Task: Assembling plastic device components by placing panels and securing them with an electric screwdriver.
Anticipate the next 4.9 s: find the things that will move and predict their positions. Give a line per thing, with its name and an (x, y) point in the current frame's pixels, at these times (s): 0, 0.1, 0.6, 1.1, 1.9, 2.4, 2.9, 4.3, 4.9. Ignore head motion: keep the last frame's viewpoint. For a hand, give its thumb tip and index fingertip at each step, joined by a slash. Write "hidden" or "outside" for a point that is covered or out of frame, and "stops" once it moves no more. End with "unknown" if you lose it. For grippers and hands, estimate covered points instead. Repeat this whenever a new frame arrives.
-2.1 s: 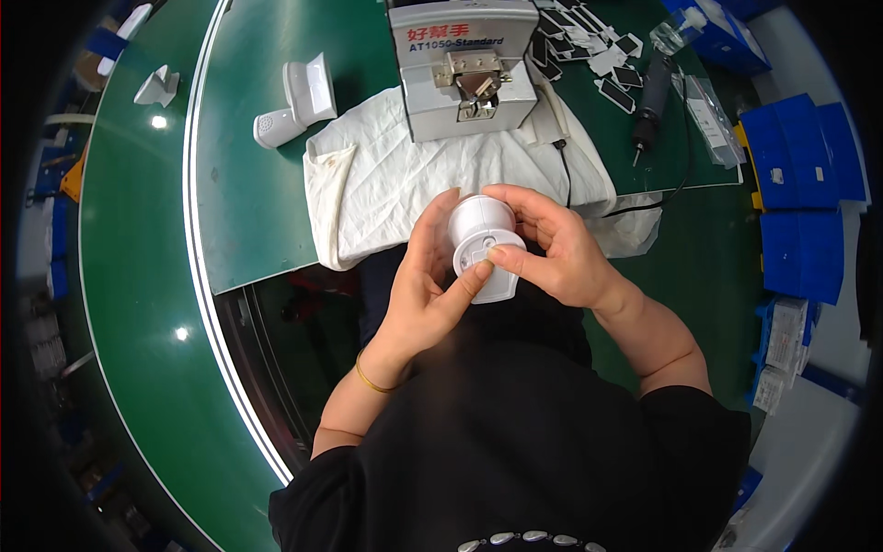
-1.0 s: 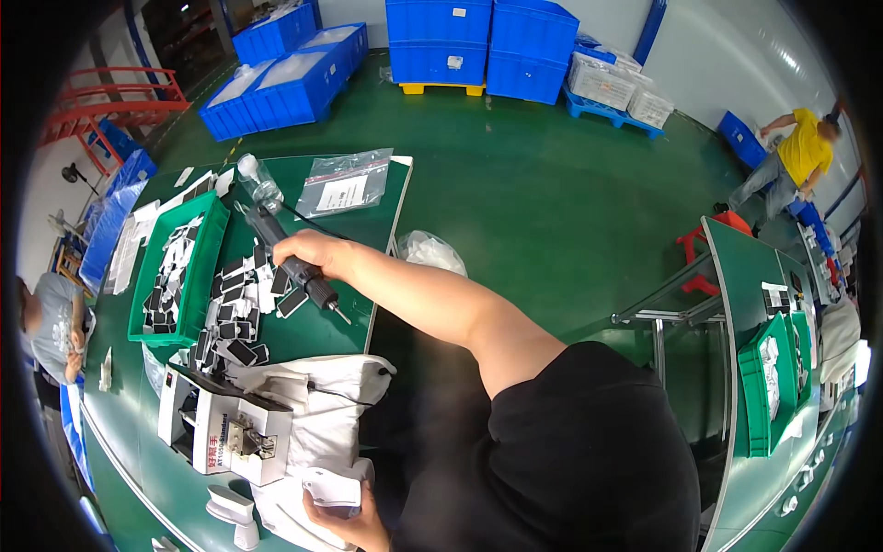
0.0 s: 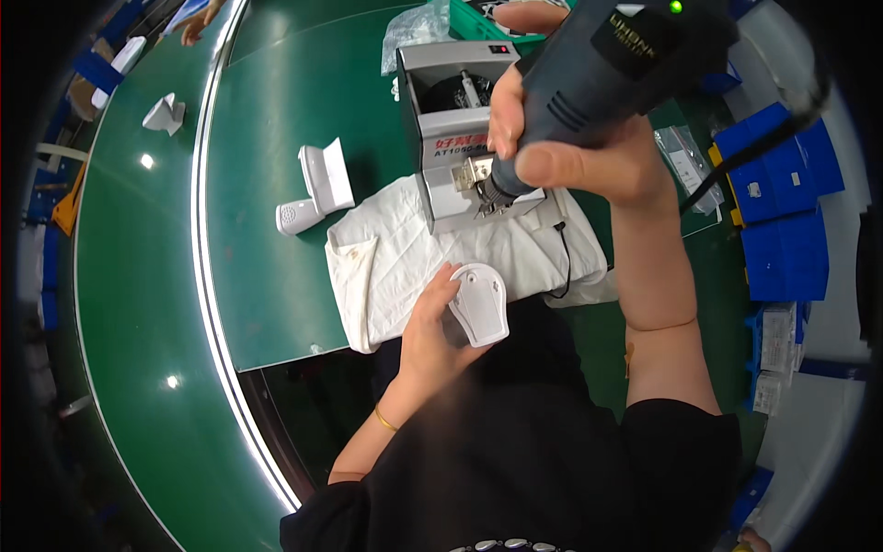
white plastic device housing: (477, 305) (478, 302) (484, 300) (486, 301) (487, 302) (477, 297) (466, 304) (483, 340) (463, 316)
dark electric screwdriver: (600, 83) (564, 92) (624, 232) (589, 258) (579, 252) (664, 158) (637, 160) (646, 163) (646, 163)
small white wiping cloth: hidden hidden hidden hidden hidden hidden hidden (522, 269) (591, 170)
left hand: (491, 333)/(452, 277) (491, 333)/(450, 277) (487, 336)/(491, 286) (488, 337)/(491, 284) (487, 336)/(487, 285) (484, 329)/(480, 280) (474, 332)/(469, 286) (499, 360)/(476, 276) (480, 354)/(428, 271)
right hand: (526, 143)/(519, 24) (493, 114)/(503, 23) (551, 224)/(575, 118) (513, 254)/(529, 171) (489, 257)/(496, 183) (645, 122)/(653, 122) (623, 133)/(626, 129) (514, 313)/(521, 303) (593, 157)/(592, 137)

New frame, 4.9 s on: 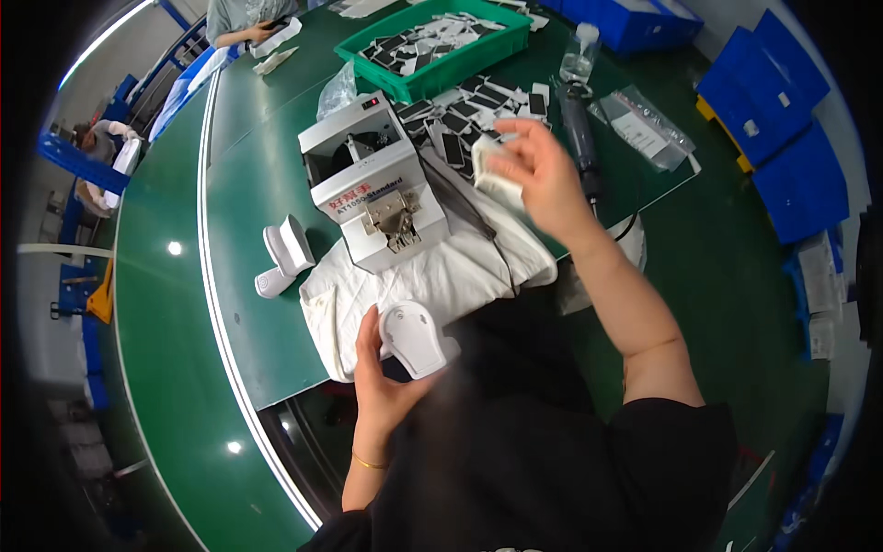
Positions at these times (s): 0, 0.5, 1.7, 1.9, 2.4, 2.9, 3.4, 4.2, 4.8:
white plastic device housing: (414, 339) (405, 333) (403, 332) (405, 328) (406, 329) (402, 333) (388, 334) (339, 347) (367, 340)
small white wiping cloth: (497, 172) (588, 37) (455, 359) (444, 375) (471, 350) (415, 302) (465, 348) (512, 191) (512, 191)
left hand: (443, 372)/(372, 307) (435, 361)/(378, 315) (442, 355)/(388, 303) (441, 355)/(388, 305) (440, 352)/(385, 305) (443, 354)/(383, 303) (435, 356)/(363, 299) (393, 374)/(300, 298) (420, 377)/(299, 312)
right hand: (491, 161)/(489, 141) (602, 31)/(593, 24) (459, 340)/(427, 340) (449, 362)/(418, 360) (489, 356)/(466, 366) (435, 308)/(409, 310) (453, 327)/(438, 333) (534, 178)/(533, 152) (445, 369)/(424, 320)

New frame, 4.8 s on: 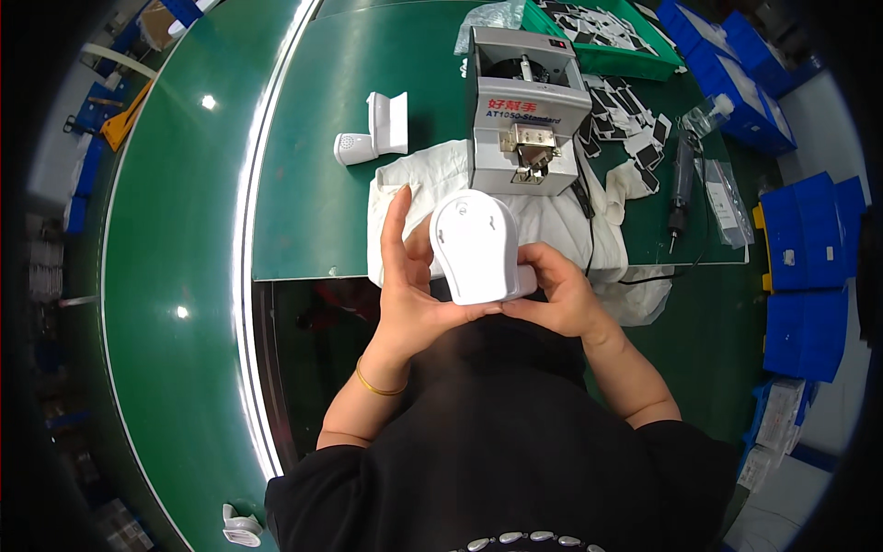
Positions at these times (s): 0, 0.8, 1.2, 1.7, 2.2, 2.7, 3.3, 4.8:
white plastic device housing: (476, 248) (201, 176) (212, 140) stops
white plastic device housing: (241, 526) (241, 526) (241, 526) (204, 436) (558, 245) (536, 265) (523, 263) (519, 272)
small white battery cover panel: hidden hidden hidden hidden hidden (664, 130) (577, 241) (518, 276)
left hand: (502, 310)/(401, 186) (219, 180)/(204, 189) (188, 297)/(155, 306) (211, 431)/(202, 437) (539, 287)/(513, 226) (544, 313)/(512, 204) (537, 303)/(500, 204) (533, 319)/(529, 237)
right hand: (504, 315)/(502, 258) (527, 276)/(516, 248) (524, 271)/(510, 248) (481, 309)/(464, 290) (576, 290)/(597, 220) (638, 141)/(660, 136) (581, 232)/(578, 200) (559, 241)/(566, 192)

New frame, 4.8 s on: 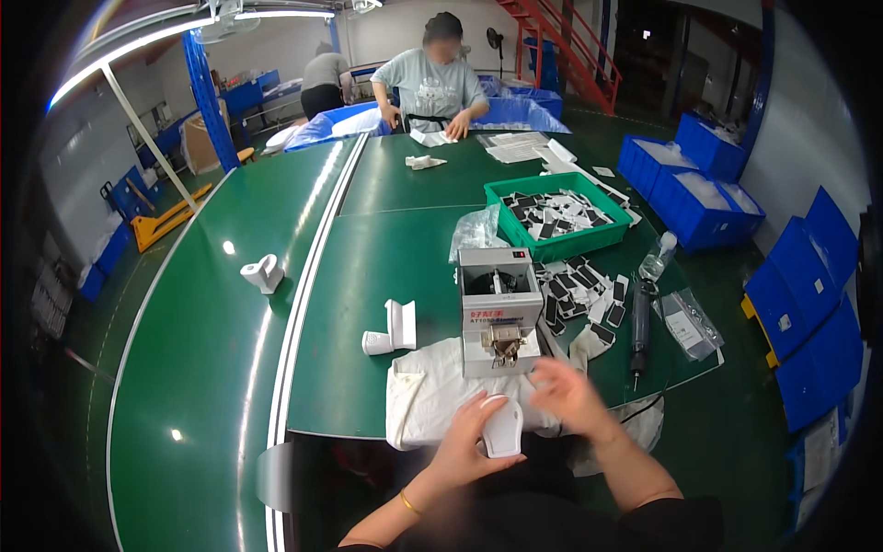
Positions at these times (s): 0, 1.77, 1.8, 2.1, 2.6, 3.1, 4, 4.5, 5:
white plastic device housing: (502, 426) (488, 420) (489, 419) (490, 419) (491, 421) (492, 420) (490, 419) (473, 416) (252, 312)
dark electric screwdriver: (640, 327) (555, 262) (554, 262) (592, 317) (582, 351) (589, 364) (583, 323) (658, 326) (645, 325)
left hand: (518, 460)/(507, 400) (501, 452)/(502, 411) (501, 451)/(503, 411) (501, 452)/(503, 410) (501, 451)/(502, 411) (501, 451)/(502, 411) (501, 450)/(504, 410) (470, 437)/(486, 426) (266, 324)/(248, 325)
right hand: (534, 400)/(537, 363) (515, 281)/(530, 231) (516, 277)/(530, 231) (527, 321)/(541, 276) (499, 363)/(513, 318) (488, 376)/(507, 337) (532, 336)/(541, 290) (642, 318)/(646, 311) (634, 319)/(639, 317)

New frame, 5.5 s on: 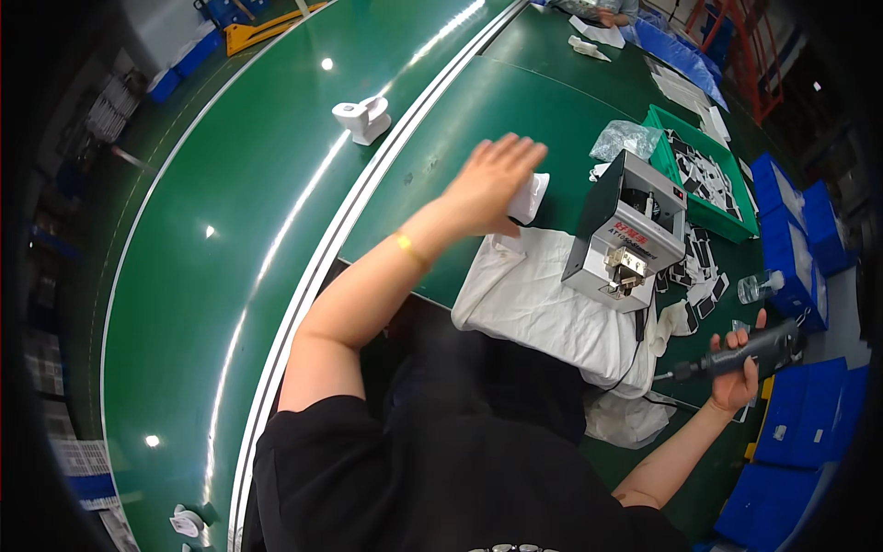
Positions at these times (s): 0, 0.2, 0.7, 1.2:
white plastic device housing: (526, 197) (523, 195) (562, 357) (557, 362)
dark electric screwdriver: (738, 355) (734, 363) (714, 345) (675, 354)
left hand: (511, 226)/(540, 151) (505, 209)/(535, 156) (543, 402)/(564, 332) (544, 390)/(572, 360)
right hand: (748, 353)/(759, 313) (739, 377)/(755, 310) (770, 366)/(715, 289) (678, 364)/(687, 296)

